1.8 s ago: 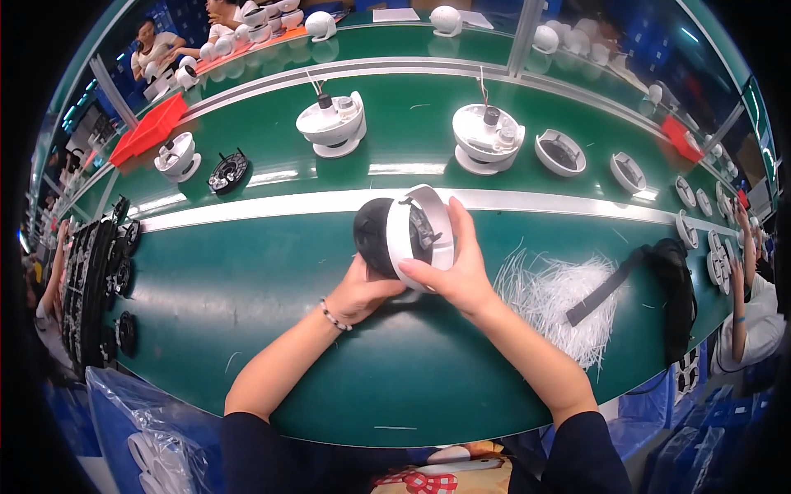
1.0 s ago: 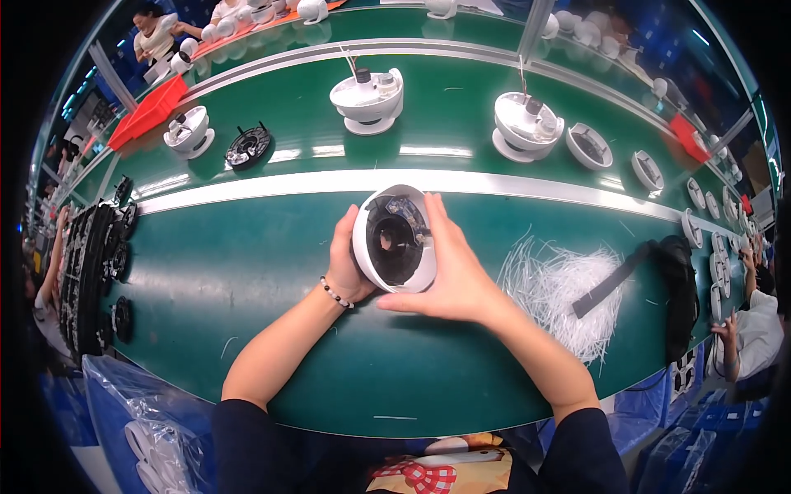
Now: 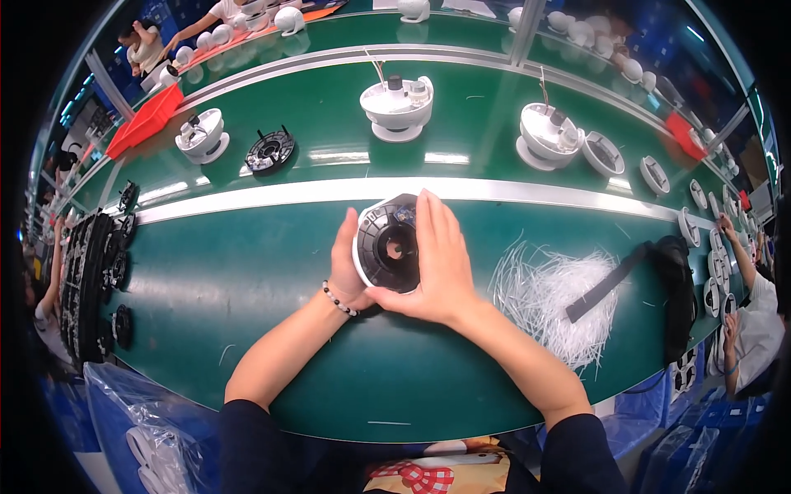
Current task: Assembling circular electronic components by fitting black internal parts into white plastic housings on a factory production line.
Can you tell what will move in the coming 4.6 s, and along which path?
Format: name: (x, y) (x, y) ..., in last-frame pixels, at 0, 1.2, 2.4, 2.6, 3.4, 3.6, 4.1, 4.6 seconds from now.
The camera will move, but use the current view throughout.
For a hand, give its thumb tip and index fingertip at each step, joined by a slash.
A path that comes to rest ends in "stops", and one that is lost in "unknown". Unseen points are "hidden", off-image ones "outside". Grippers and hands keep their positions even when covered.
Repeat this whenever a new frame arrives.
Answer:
white ring housing: (391, 245) (365, 138) stops
black disc with circuit board: (393, 247) (371, 140) stops
black disc with circuit board: (269, 153) (269, 153) (188, 236) (149, 267) stops
stack of white rings: hidden hidden (143, 458) (143, 458) (189, 412) (221, 383) (357, 266) (570, 293)
left hand: (352, 206)/(408, 206) (292, 100)/(283, 99) (190, 230)/(185, 225) (140, 267)/(131, 264) (153, 380)/(147, 368) (195, 194)/(202, 178) (322, 241)/(340, 185) (561, 263)/(556, 273)
right hand: (378, 289)/(433, 195) (600, 227)/(605, 219) (409, 284)/(391, 273) (313, 288)/(287, 284) (244, 332)/(231, 321) (281, 330)/(281, 318) (546, 352)/(542, 265) (610, 312)/(594, 293)

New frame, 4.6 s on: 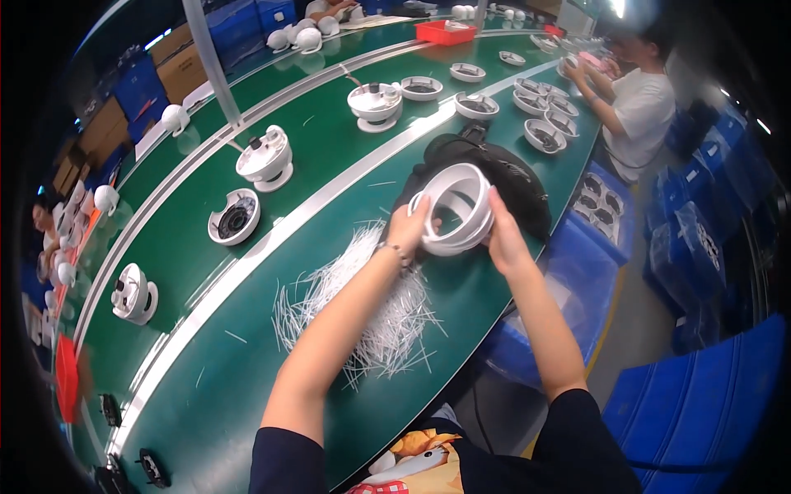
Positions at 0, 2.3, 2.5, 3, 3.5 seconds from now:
stack of white rings: (455, 210) (409, 214) stops
stack of white rings: hidden (111, 308) (276, 200) (371, 182) (372, 180)
left hand: (427, 196)/(433, 208) (68, 320)/(80, 315) (240, 209)/(251, 197) (347, 195)/(327, 180) (336, 188)/(303, 184)
right hand: (496, 191)/(473, 193) outside outside (411, 334)/(372, 388) (293, 370)/(287, 362)

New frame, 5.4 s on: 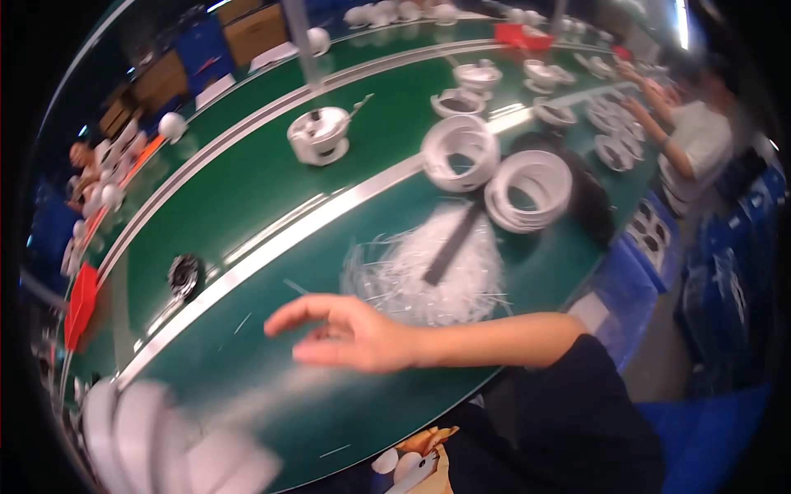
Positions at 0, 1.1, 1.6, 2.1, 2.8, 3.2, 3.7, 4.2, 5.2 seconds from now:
stack of white rings: (167, 445) (575, 247) (510, 276) stops
left hand: outside/(197, 387) (513, 274)/(493, 263) unknown
right hand: (313, 360)/(280, 329) (625, 269)/(617, 250) (360, 388)/(349, 370) (259, 412)/(207, 376) (272, 387)/(240, 356) (265, 401)/(234, 382) (256, 387)/(233, 367) (258, 390)/(235, 371) (249, 378)/(232, 374)

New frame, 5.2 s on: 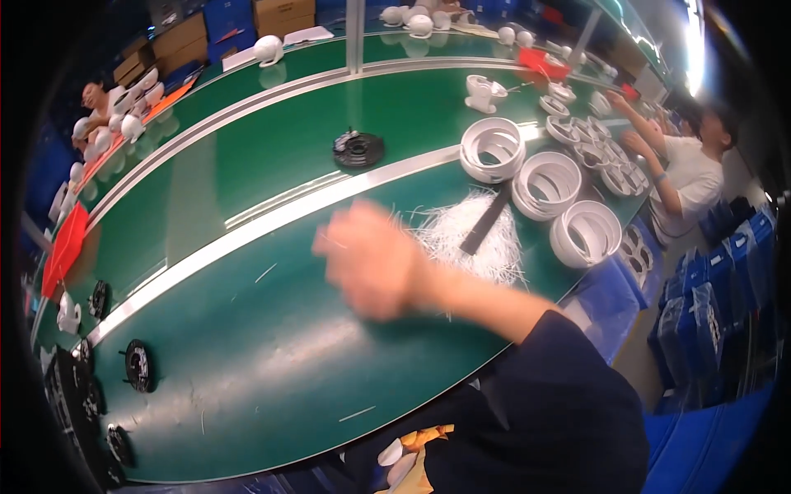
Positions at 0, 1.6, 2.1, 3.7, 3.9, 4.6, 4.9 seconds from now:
stack of white rings: hidden (157, 264) (428, 153) stops
black disc with circuit board: (358, 149) (373, 326) (398, 291) (416, 166) (402, 179) (263, 271) (239, 310)
left hand: outside (153, 299)/(177, 260) (384, 145)/(418, 139) (412, 154)/(421, 140) (361, 144)/(365, 137) (249, 281)/(253, 258) (254, 372)/(225, 295)
right hand: (353, 279)/(337, 269) (415, 338)/(397, 330) (425, 310)/(412, 305) (440, 132)/(430, 146) (423, 139)/(416, 157) (279, 209)/(277, 225) (248, 231)/(252, 252)

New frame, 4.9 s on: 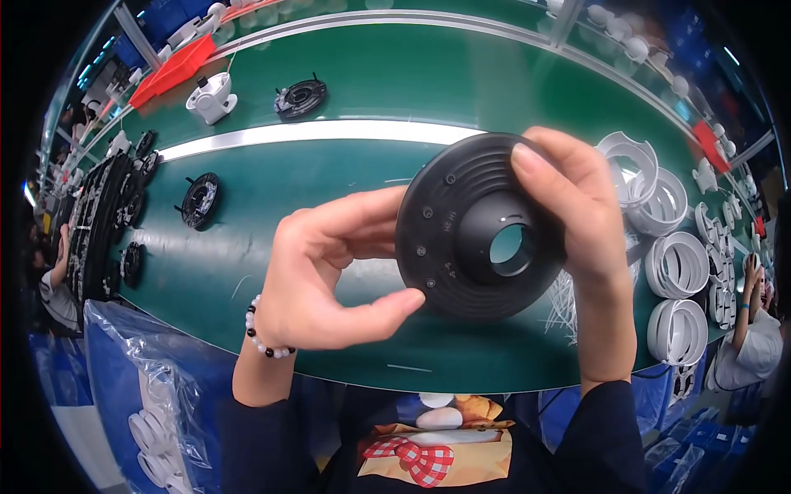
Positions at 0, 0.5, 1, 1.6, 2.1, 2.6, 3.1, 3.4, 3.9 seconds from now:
black disc with circuit board: (482, 227) (341, 204) (189, 248) (158, 223) stops
black disc with circuit board: (300, 99) (300, 99) (300, 99) (329, 101) (364, 102) (390, 161) (383, 186) (372, 163) (361, 177)
white ring housing: hidden hidden (618, 161) (470, 219) (418, 227) (393, 146) (373, 166) (419, 142) (357, 159)
left hand: (410, 294)/(425, 191) (333, 241)/(317, 194) (190, 279)/(184, 260) (324, 86)/(304, 75) (341, 108)/(339, 96) (354, 191)/(399, 149) (353, 151)/(404, 156) (359, 152)/(392, 147) (333, 144)/(387, 148)
right hand: (518, 150)/(496, 170) (432, 203)/(433, 162) (636, 156)/(649, 140) (518, 181)/(516, 167) (421, 286)/(425, 187) (394, 215)/(441, 106) (376, 238)/(419, 115) (402, 171)/(473, 118) (355, 219)/(431, 119)

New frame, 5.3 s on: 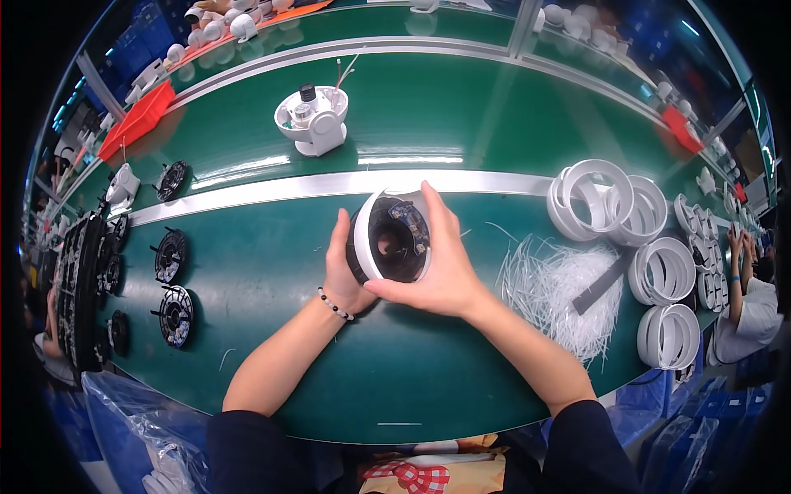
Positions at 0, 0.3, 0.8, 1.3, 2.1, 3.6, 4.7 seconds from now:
black disc with circuit board: (388, 243) (379, 244) (374, 255) (293, 173) (279, 129) stops
white ring housing: (392, 240) (376, 242) (370, 253) (298, 167) (279, 129) stops
black disc with circuit board: (173, 179) (173, 179) (173, 179) (173, 179) (201, 169) (279, 166) (312, 183)
white ring housing: hidden hidden hidden hidden (588, 192) (354, 343) (396, 201)
left hand: (340, 207)/(399, 205) (329, 206)/(397, 205) (361, 231)/(402, 215) (256, 169)/(281, 152) (180, 164)/(177, 164) (274, 180)/(287, 161) (308, 206)/(342, 170)
right hand: (376, 286)/(431, 184) (370, 289)/(418, 188) (378, 297)/(413, 190) (443, 278)/(451, 202) (605, 169)/(591, 152) (374, 396)/(330, 301) (355, 273)/(440, 148)

